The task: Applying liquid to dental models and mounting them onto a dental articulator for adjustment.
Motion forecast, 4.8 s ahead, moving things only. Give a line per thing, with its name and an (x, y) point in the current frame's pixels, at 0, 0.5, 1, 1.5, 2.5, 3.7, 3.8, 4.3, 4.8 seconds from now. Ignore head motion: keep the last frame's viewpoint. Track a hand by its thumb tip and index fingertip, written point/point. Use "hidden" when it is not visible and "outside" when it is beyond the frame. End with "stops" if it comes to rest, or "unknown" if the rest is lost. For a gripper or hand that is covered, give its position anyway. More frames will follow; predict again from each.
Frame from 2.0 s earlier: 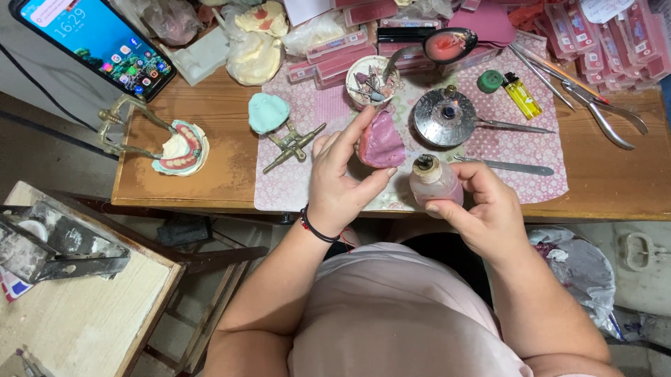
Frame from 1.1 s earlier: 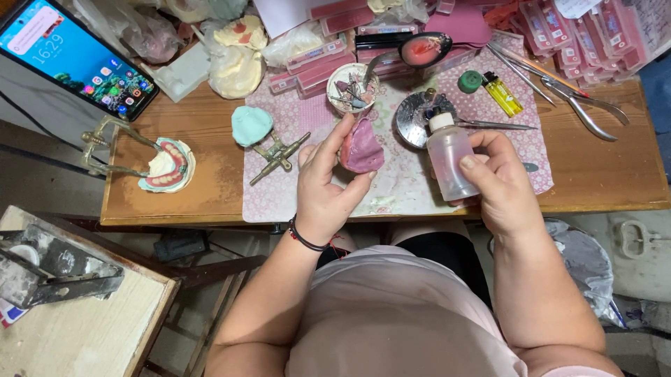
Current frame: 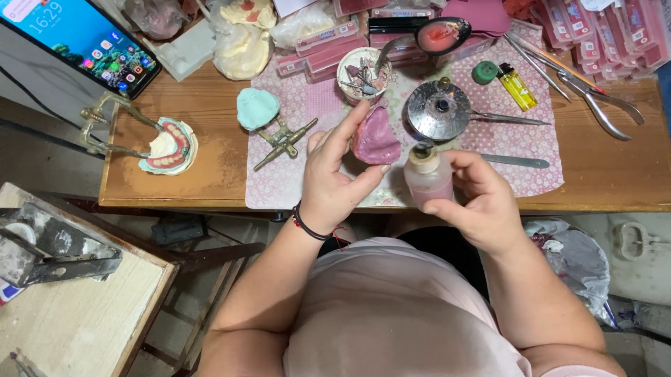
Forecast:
translucent plastic squeeze bottle with nozzle: (429, 178) (424, 184) (425, 177) (435, 179) (468, 148) (419, 176) (422, 171) (427, 166) (438, 162)
pink wax upper denture: (375, 137) (376, 138) (377, 140) (375, 139) (375, 137) (381, 140) (381, 139) (384, 143) (387, 147)
left hand: (386, 167)/(360, 105) (389, 167)/(362, 105) (386, 167)/(364, 105) (386, 168)/(360, 105) (383, 163)/(361, 104) (382, 167)/(374, 116) (384, 169)/(374, 116) (387, 168)/(377, 118) (389, 174)/(382, 121)
right hand: (424, 209)/(439, 156) (421, 208)/(434, 163) (420, 200)/(432, 161) (432, 197)/(443, 164) (489, 144)/(488, 136) (418, 201)/(426, 154) (420, 197)/(429, 152) (424, 189)/(433, 150) (433, 180)/(447, 143)

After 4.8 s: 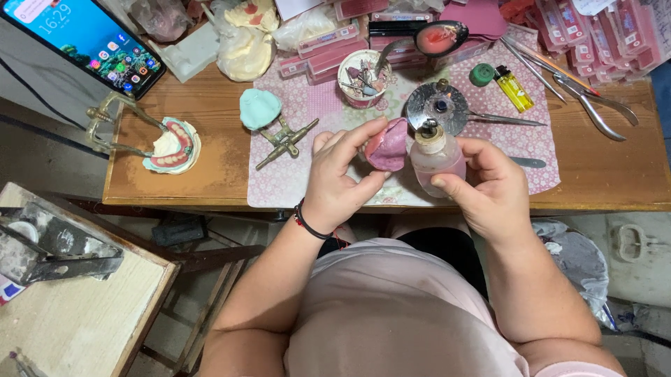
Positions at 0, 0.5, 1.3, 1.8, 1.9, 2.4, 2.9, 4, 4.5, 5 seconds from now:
translucent plastic squeeze bottle with nozzle: (437, 161) (435, 177) (426, 179) (448, 177) (462, 164) (464, 151) (457, 160) (421, 185) (437, 188) (461, 153)
pink wax upper denture: (387, 146) (383, 143) (381, 140) stops
left hand: (389, 172)/(382, 120) (384, 169)/(375, 119) (386, 171)/(372, 115) (382, 170)/(364, 114) (385, 168)/(365, 113) (384, 168)/(367, 112) (385, 169)/(368, 114) (387, 171)/(374, 114) (388, 172)/(369, 112) (385, 170)/(368, 114)
right hand: (432, 179)/(446, 143) (436, 194)/(444, 161) (425, 194)/(434, 160) (444, 192)/(456, 161) (460, 176)/(470, 150) (485, 144)/(487, 137) (468, 177)/(481, 145) (420, 205)/(431, 164) (438, 203)/(447, 169) (480, 154)/(481, 138)

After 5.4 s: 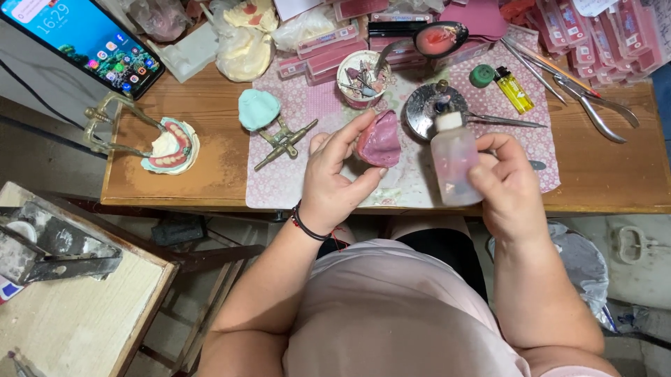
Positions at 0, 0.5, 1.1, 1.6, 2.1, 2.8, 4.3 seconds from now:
translucent plastic squeeze bottle with nozzle: (456, 162) (429, 182) (414, 187) (439, 184) (434, 172) (442, 175) (413, 187)
right hand: (471, 169)/(477, 146) (436, 202)/(451, 163) (416, 207)/(428, 163) (441, 201)/(456, 163) (441, 190)/(451, 154) (445, 194)/(458, 152) (420, 208)/(429, 166)

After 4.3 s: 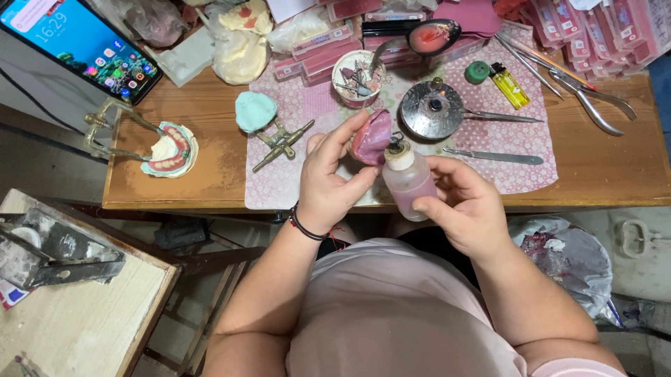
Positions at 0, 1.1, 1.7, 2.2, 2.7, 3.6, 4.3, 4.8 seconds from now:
translucent plastic squeeze bottle with nozzle: (409, 183) (590, 146) (633, 136) (559, 165) stops
pink wax upper denture: (371, 138) (372, 139) (372, 137) (256, 157) (246, 99) (250, 104) (257, 126) (309, 176)
brass articulator arm with teal dental cast: (268, 129) (268, 129) (268, 129) (268, 129) (268, 129) (268, 129) (294, 125) (326, 139)
left hand: (377, 170)/(359, 118) (380, 169)/(357, 112) (382, 167)/(353, 112) (217, 142)/(253, 115) (234, 68)/(242, 98) (250, 90)/(257, 89) (243, 117)/(248, 104) (313, 180)/(298, 124)
right hand: (417, 205)/(425, 162) (552, 168)/(587, 134) (595, 149)/(655, 129) (455, 168)/(481, 150) (406, 159)/(420, 134) (388, 165)/(396, 136) (310, 163)/(309, 118) (333, 124)/(320, 112)

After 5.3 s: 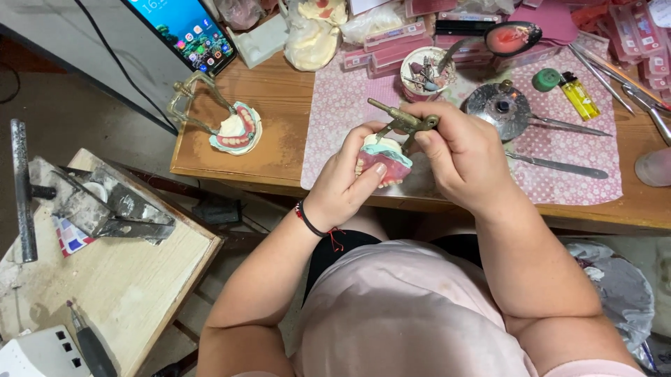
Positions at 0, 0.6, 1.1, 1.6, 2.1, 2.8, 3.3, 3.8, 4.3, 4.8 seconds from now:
pink wax upper denture: (383, 168) (385, 166) (387, 166) (388, 163) (386, 165) (388, 161) (389, 162) (387, 166) (379, 173) (390, 189)
brass articulator arm with teal dental cast: (395, 134) (401, 132) (404, 133) (405, 132) (403, 135) (408, 132) (410, 132) (407, 135) (388, 149) (403, 167)
left hand: (382, 166)/(383, 133) (387, 160)/(384, 125) (390, 161)/(388, 126) (393, 159)/(391, 127) (394, 161)/(391, 130) (395, 156)/(393, 119) (394, 161)/(397, 123) (399, 167)/(399, 119) (385, 170)/(382, 125) (398, 185)/(395, 148)
right hand: (420, 129)/(407, 110) (427, 130)/(415, 109) (431, 129)/(419, 110) (434, 130)/(422, 111) (432, 137)/(425, 117) (437, 137)/(431, 117) (442, 136)/(436, 117) (437, 141)/(430, 120) (408, 195)/(408, 135) (412, 214)/(413, 160)

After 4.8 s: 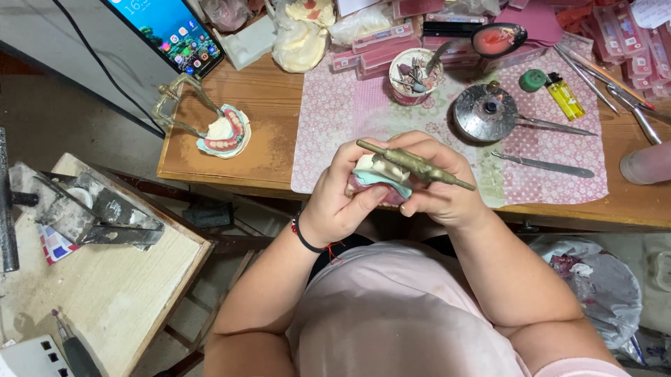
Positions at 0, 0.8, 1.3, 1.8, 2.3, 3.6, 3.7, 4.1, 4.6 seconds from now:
pink wax upper denture: (377, 191) (376, 180) (377, 174) (379, 174) (379, 178) (381, 183) (382, 182) (384, 185) (388, 189)
brass articulator arm with teal dental cast: (390, 169) (391, 155) (390, 149) (392, 147) (395, 151) (400, 155) (401, 154) (399, 157) (402, 161)
left hand: (385, 187)/(382, 150) (380, 174)/(369, 138) (378, 177)/(374, 133) (375, 175)/(374, 135) (382, 179)/(379, 137) (377, 184)/(378, 140) (379, 184)/(377, 141) (385, 184)/(378, 144) (387, 185)/(381, 147)
right hand: (400, 215)/(400, 161) (392, 171)/(390, 169) (395, 169)/(396, 158) (396, 168)/(394, 151) (394, 170)/(397, 157) (376, 178)/(371, 176) (380, 180)/(375, 166) (385, 180)/(375, 157) (395, 198)/(380, 159)

